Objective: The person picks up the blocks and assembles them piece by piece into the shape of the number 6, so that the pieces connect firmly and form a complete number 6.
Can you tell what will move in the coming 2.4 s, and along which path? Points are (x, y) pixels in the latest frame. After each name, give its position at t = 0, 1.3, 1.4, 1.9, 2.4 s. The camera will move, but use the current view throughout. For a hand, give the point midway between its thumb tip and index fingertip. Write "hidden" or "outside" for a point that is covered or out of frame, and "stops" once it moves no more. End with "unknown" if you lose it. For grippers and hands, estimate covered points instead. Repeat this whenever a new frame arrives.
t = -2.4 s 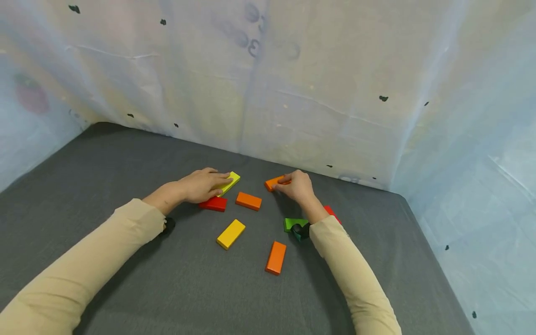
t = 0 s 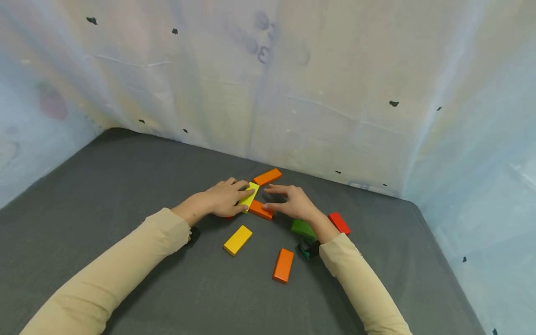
right hand: (260, 199) (262, 211) (262, 210) (262, 209) (266, 209)

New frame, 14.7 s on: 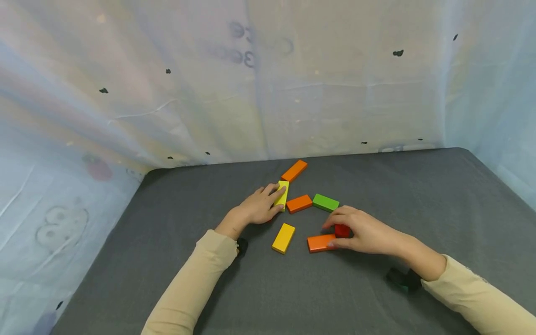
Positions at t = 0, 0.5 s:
right hand: (324, 240) (335, 220)

